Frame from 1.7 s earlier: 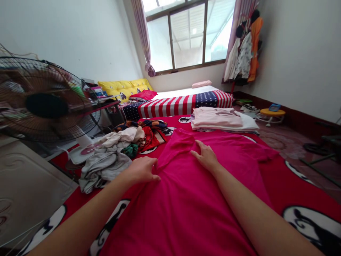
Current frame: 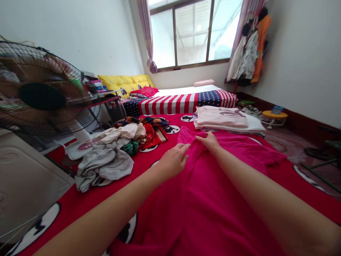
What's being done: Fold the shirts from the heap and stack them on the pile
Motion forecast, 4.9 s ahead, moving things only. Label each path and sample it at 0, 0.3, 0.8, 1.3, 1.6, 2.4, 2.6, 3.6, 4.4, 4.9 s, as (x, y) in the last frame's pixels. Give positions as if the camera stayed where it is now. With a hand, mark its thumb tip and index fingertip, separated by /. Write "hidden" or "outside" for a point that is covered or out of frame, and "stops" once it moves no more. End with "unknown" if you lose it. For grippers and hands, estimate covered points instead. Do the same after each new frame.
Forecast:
bright pink shirt: (208, 188) (209, 184) (206, 179) (213, 186) (217, 189) (215, 188) (218, 189) (209, 186) (203, 186) (203, 177)
left hand: (188, 160)/(189, 149) (193, 164)/(189, 151) (194, 164)/(191, 152) (193, 164)/(191, 152) (193, 164)/(192, 154) (194, 165)/(198, 160) (193, 165)/(198, 160) (215, 161)/(218, 146) (199, 149)/(205, 143) (203, 149)/(206, 146)
right hand: (196, 138)/(199, 135) (202, 133)/(201, 128) (179, 134)/(179, 130) (199, 145)/(200, 137) (229, 155)/(226, 153) unknown

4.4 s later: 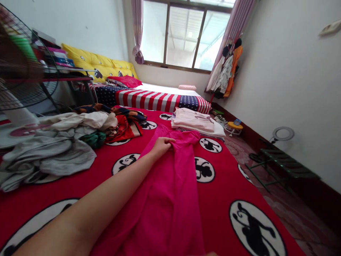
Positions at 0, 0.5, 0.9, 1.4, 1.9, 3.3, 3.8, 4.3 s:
bright pink shirt: (169, 181) (171, 173) (175, 172) (174, 173) (176, 184) (163, 199) (160, 196) (174, 161)
left hand: (171, 146)/(178, 142) (174, 147)/(178, 144) (173, 148)/(178, 143) (174, 148)/(178, 142) (193, 163)/(195, 154) (126, 183)/(138, 180) outside/(129, 255) (139, 145)/(143, 156)

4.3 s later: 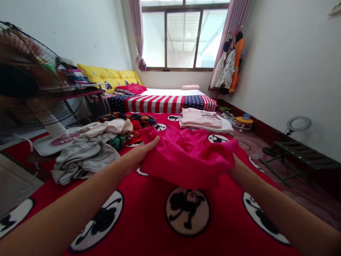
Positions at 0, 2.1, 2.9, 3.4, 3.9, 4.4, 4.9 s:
left hand: (158, 143)/(161, 153) (182, 145)/(177, 133) (178, 138)/(174, 129) (170, 145)/(172, 139) (183, 160)/(180, 148) (194, 148)/(192, 131) (184, 137)/(187, 130)

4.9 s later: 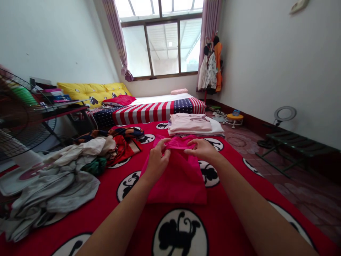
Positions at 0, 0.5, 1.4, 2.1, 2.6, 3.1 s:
left hand: (169, 149)/(172, 140) (171, 150)/(177, 137) (174, 153)/(171, 149) (174, 151)/(174, 150) (164, 142)/(167, 147) (153, 157)/(152, 156)
right hand: (184, 150)/(186, 147) (177, 143)/(175, 139) (174, 153)/(171, 134) (179, 155)/(181, 154) (180, 153)/(183, 154) unknown

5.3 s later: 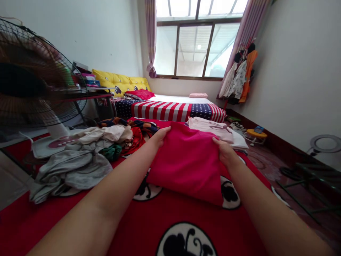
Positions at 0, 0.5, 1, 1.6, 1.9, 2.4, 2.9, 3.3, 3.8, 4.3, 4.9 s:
bright pink shirt: (188, 162) (188, 168) (187, 191) (185, 182) (188, 185) (186, 187) (190, 182) (190, 182) (189, 185) (184, 176) (179, 181)
left hand: (173, 130)/(174, 131) (162, 182)/(162, 167) (154, 212)/(155, 210) (216, 230)/(216, 199) (217, 230)/(214, 195) (203, 209)/(200, 184) (192, 189)/(182, 166) (189, 185)/(181, 165) (187, 184)/(179, 166) (170, 175)/(169, 160) (139, 207)/(152, 187)
right hand: (210, 141)/(210, 141) (214, 197)/(208, 185) (210, 229)/(213, 236) (218, 162)/(219, 161) (220, 165)/(222, 163) (181, 151)/(181, 146) (173, 149)/(173, 148) (175, 140)/(176, 141) (183, 159)/(182, 146) (183, 204)/(181, 180) (181, 213)/(175, 199)

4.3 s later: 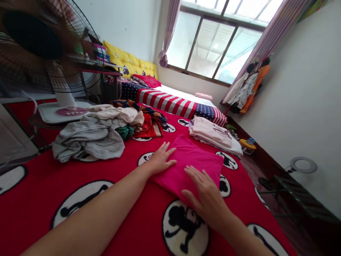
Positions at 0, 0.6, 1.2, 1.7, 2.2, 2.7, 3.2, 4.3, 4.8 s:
bright pink shirt: (189, 165) (187, 168) (189, 163) (194, 170) (199, 176) (202, 177) (198, 180) (214, 89) (209, 124)
left hand: (175, 162)/(175, 150) (152, 182)/(161, 169) (159, 149)/(160, 148) (150, 136)/(152, 136) (150, 137)/(151, 137) (170, 177)/(173, 162) (166, 158)/(166, 151) (166, 149)/(168, 150) (167, 148)/(168, 150)
right hand: (187, 186)/(187, 168) (184, 192)/(180, 181) (193, 185)/(182, 172) unknown

